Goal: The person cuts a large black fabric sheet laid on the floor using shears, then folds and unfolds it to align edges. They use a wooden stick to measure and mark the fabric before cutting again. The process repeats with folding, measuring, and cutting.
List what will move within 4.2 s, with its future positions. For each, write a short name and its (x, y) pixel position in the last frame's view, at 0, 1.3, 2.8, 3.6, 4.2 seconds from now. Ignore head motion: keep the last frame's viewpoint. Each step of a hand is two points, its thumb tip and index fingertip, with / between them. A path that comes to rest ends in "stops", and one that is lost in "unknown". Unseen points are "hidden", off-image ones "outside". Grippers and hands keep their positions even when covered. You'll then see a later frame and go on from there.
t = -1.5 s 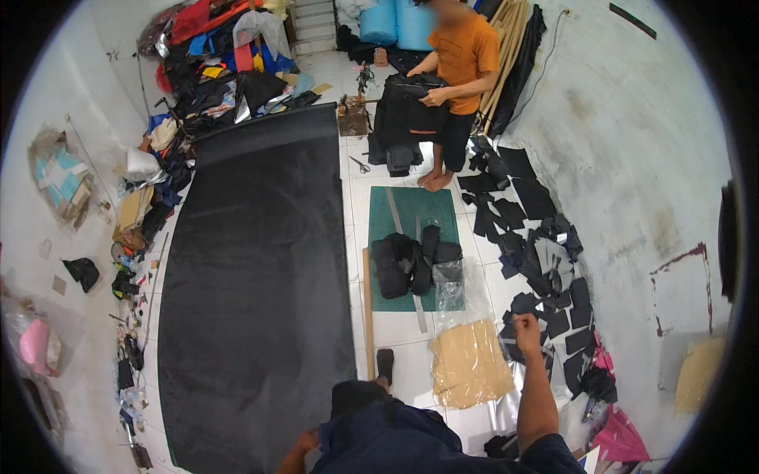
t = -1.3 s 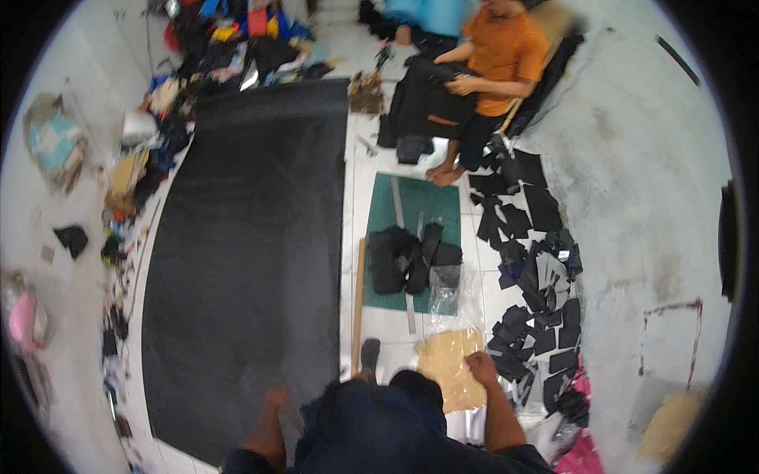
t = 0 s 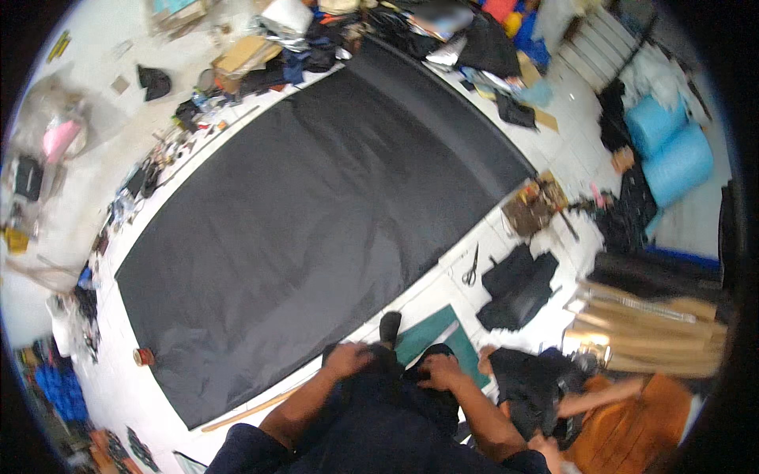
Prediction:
long brown cardboard tube: (270, 403) (270, 403) (289, 388) (313, 340) (312, 329)
black fabric on a roll: (320, 225) (344, 234) (335, 259) (296, 264) (296, 264)
left hand: (370, 362)/(367, 351) (349, 311)/(332, 309) (315, 361)/(319, 371) (341, 328)/(344, 329) (311, 343)/(302, 349)
right hand: (421, 377)/(423, 367) (401, 232)/(395, 218) (424, 237)/(416, 228) (366, 312)/(353, 307) (367, 301)/(356, 296)

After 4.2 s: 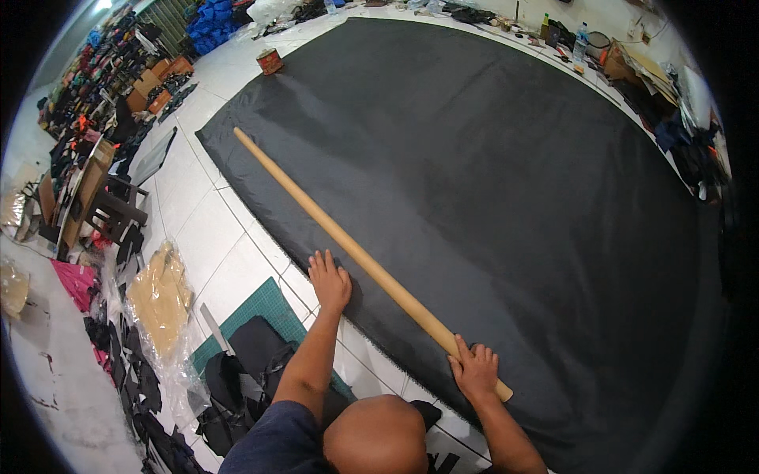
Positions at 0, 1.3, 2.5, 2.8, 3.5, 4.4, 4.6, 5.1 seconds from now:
long brown cardboard tube: (370, 265) (549, 241) (602, 234) (417, 187) (312, 149) (412, 59) (402, 73) (425, 68)
left hand: (342, 269)/(326, 253) (388, 289)/(367, 266) (414, 292)/(396, 267) (398, 227)/(373, 212) (400, 239)/(380, 224) (407, 260)/(384, 245) (406, 258)/(384, 243) (405, 252)/(383, 236)
right hand: (451, 359)/(457, 336) (546, 369)/(561, 353) (571, 364)/(586, 350) (472, 281)/(474, 258) (393, 219)/(388, 202) (446, 90)/(445, 79) (446, 105)/(443, 94) (458, 108)/(458, 96)

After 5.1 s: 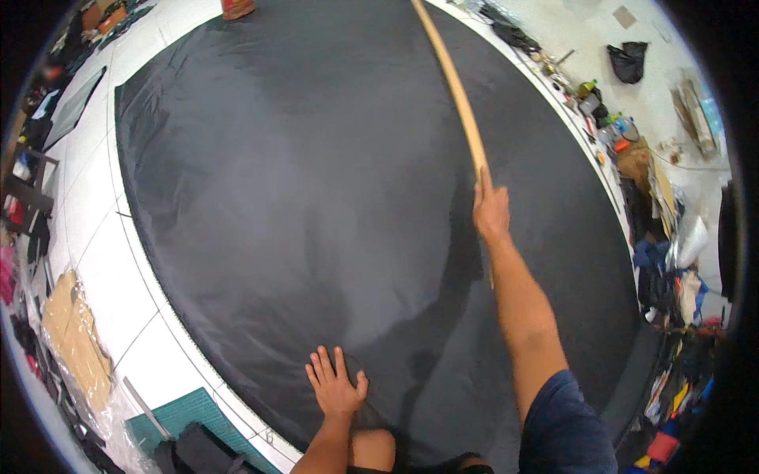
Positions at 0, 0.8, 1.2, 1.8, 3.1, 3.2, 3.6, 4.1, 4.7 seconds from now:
long brown cardboard tube: (470, 128) (539, 380) (564, 446) (468, 418) outside stops
black fabric on a roll: (374, 213) (374, 213) (374, 213) (374, 213) (374, 213) (374, 213) (374, 213) (508, 439) (493, 463)
left hand: (359, 375)/(335, 351) (341, 345)/(317, 321) (341, 401)/(321, 379) (342, 428)/(316, 412) outside/(415, 470) outside outside outside outside
right hand: (477, 192)/(484, 172) (482, 429)/(499, 419) outside (444, 460)/(453, 452) outside outside outside outside outside

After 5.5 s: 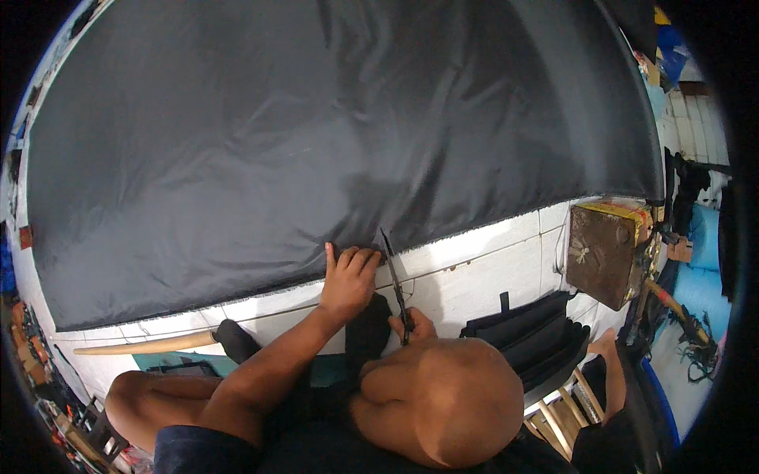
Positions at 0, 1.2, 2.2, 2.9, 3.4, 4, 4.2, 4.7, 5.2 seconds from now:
black-handled shears: (397, 288) (384, 241) (366, 154) (353, 115) (337, 61) outside outside outside outside
black fabric on a roll: (338, 124) (327, 112) (323, 90) (314, 72) (307, 74) (305, 68) (305, 66) (297, 27) (299, 8)
left hand: (370, 277)/(377, 254) (369, 286)/(378, 256) (369, 289)/(378, 260) (380, 288)/(386, 252) (379, 289)/(392, 257) (390, 298)/(393, 263) (393, 302)/(394, 264) (331, 57)/(301, 33) (340, 77)/(306, 50)
right hand: (388, 323)/(398, 325) (377, 276)/(393, 289) (353, 184)/(367, 203) (340, 152)/(352, 174) (327, 99)/(347, 122) (306, 17)/(321, 39) (306, 3)/(318, 21) (307, 7)/(318, 25) (309, 15)/(322, 33)

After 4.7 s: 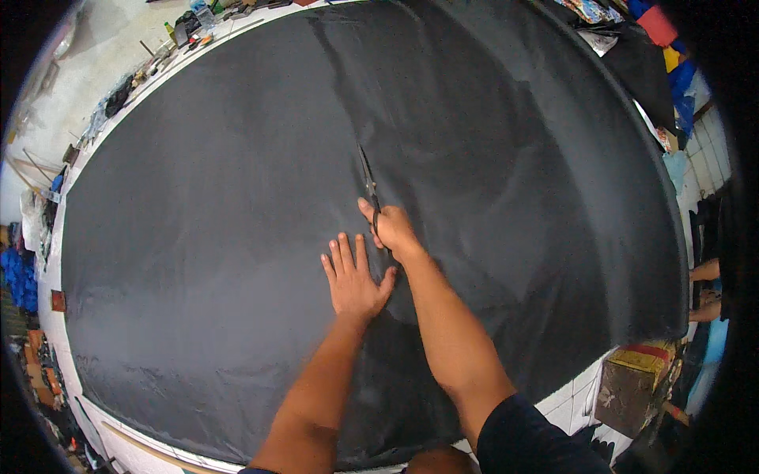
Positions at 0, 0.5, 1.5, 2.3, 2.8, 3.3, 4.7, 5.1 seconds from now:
black-handled shears: (372, 192) (366, 163) (341, 62) (323, 30) (321, 32) (319, 23) outside (480, 151)
black fabric on a roll: (350, 213) (350, 189) (336, 140) (326, 97) (322, 98) (322, 98) (481, 184) (481, 184)
left hand: (392, 268)/(358, 235) (400, 288)/(364, 252) (366, 220)/(337, 198) (332, 111)/(312, 96) (334, 119)/(315, 106) (334, 123)/(315, 109) (340, 125)/(320, 112) (332, 122)/(313, 107)
right hand: (361, 200)/(375, 223) (365, 214)/(379, 233) (336, 95)/(351, 112) (332, 73)/(342, 87) (333, 78)/(345, 91) (327, 62)/(339, 75) (323, 17)/(329, 29) (464, 198)/(488, 194)

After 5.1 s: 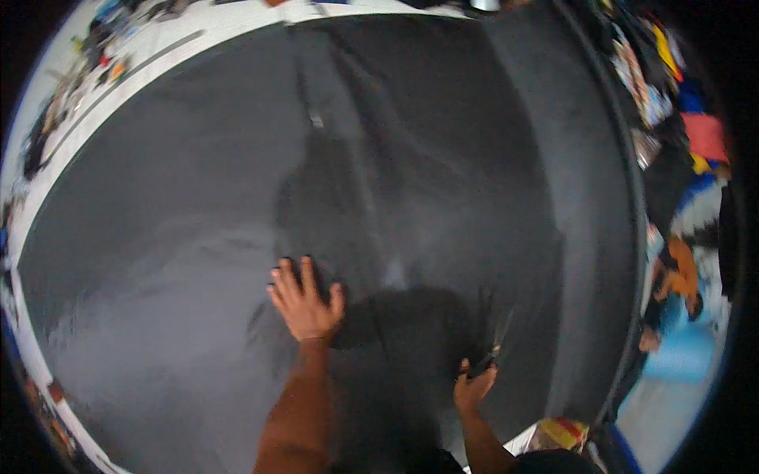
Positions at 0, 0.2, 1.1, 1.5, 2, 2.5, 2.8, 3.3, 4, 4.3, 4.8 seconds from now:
black-handled shears: (493, 351) (487, 356) (487, 465) outside stops
black fabric on a roll: (439, 219) (439, 219) (439, 219) (439, 219) (504, 379) (591, 351) (634, 376) (696, 374) hidden hidden hidden
left hand: (334, 286)/(304, 260) (329, 272)/(297, 247) outside/(272, 473) outside outside outside (567, 467)/(533, 452) unknown
right hand: (463, 360)/(484, 354) (460, 367)/(480, 362) (465, 448)/(473, 442) (443, 464)/(449, 462) (439, 454)/(447, 447) (557, 451)/(547, 445) outside/(587, 473) outside/(640, 456) unknown

